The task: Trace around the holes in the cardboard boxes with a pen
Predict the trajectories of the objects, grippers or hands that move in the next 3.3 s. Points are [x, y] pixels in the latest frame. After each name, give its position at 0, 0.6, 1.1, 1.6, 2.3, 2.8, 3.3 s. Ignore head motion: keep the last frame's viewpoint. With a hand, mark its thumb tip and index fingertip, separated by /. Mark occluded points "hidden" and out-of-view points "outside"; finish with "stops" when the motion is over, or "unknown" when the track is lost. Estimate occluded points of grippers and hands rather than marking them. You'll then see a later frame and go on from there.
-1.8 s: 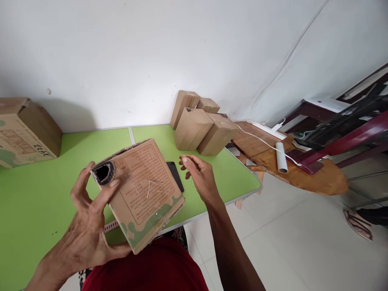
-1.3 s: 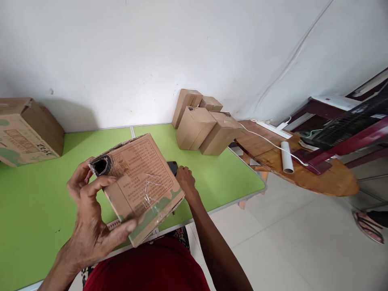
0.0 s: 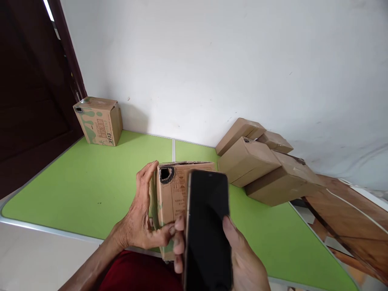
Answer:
cardboard box with green pattern and printed text panel: [175, 202] [168, 204] [161, 205] [182, 207] [163, 202] [233, 218] [326, 242]
black smartphone: [208, 230] [185, 224] [197, 229] [228, 213] hidden hidden [217, 208]
right hand: [221, 210]/[185, 222] [204, 188]/[161, 200] [225, 198]/[172, 209] [233, 199]/[219, 205] [196, 214]/[201, 183] [273, 237]/[313, 199] outside/[351, 248]

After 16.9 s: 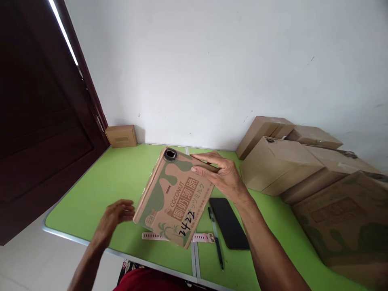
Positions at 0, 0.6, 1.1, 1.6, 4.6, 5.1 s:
coconut cardboard box marked 2422: [176, 196] [166, 198] [155, 195] [163, 196] stops
black and clear pen: [216, 237] [216, 237] [216, 237] [216, 237] [216, 237] [213, 222]
right hand: [190, 168]/[190, 156] [186, 182]/[181, 170] [216, 224]/[220, 239] [204, 202]/[209, 197] [157, 184]/[170, 171] [217, 237]/[219, 243]

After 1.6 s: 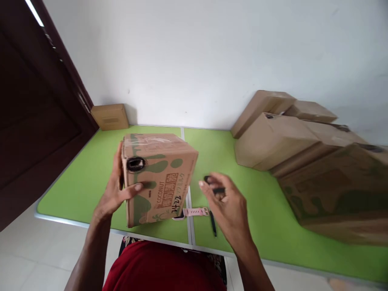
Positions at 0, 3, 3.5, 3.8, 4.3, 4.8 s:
black and clear pen: [212, 221] [212, 221] [207, 196] [204, 199] [222, 193] [122, 181]
left hand: [142, 184]/[130, 147] [152, 195]/[137, 144] [151, 190]/[131, 150] unknown
right hand: [200, 180]/[204, 175] [151, 166]/[164, 151] [210, 209]/[211, 213] [211, 209]/[209, 213] [235, 188]/[233, 187] [160, 178]/[152, 174]

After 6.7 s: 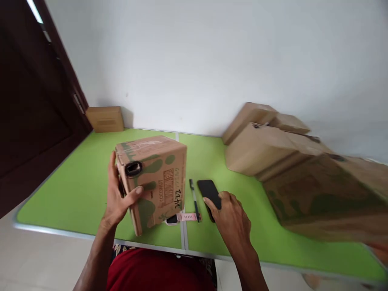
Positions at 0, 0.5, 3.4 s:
coconut cardboard box marked 2422: [153, 182] [167, 178] hidden
black smartphone: [209, 197] hidden [208, 207]
left hand: [144, 185]/[116, 149] [162, 181]/[134, 143] unknown

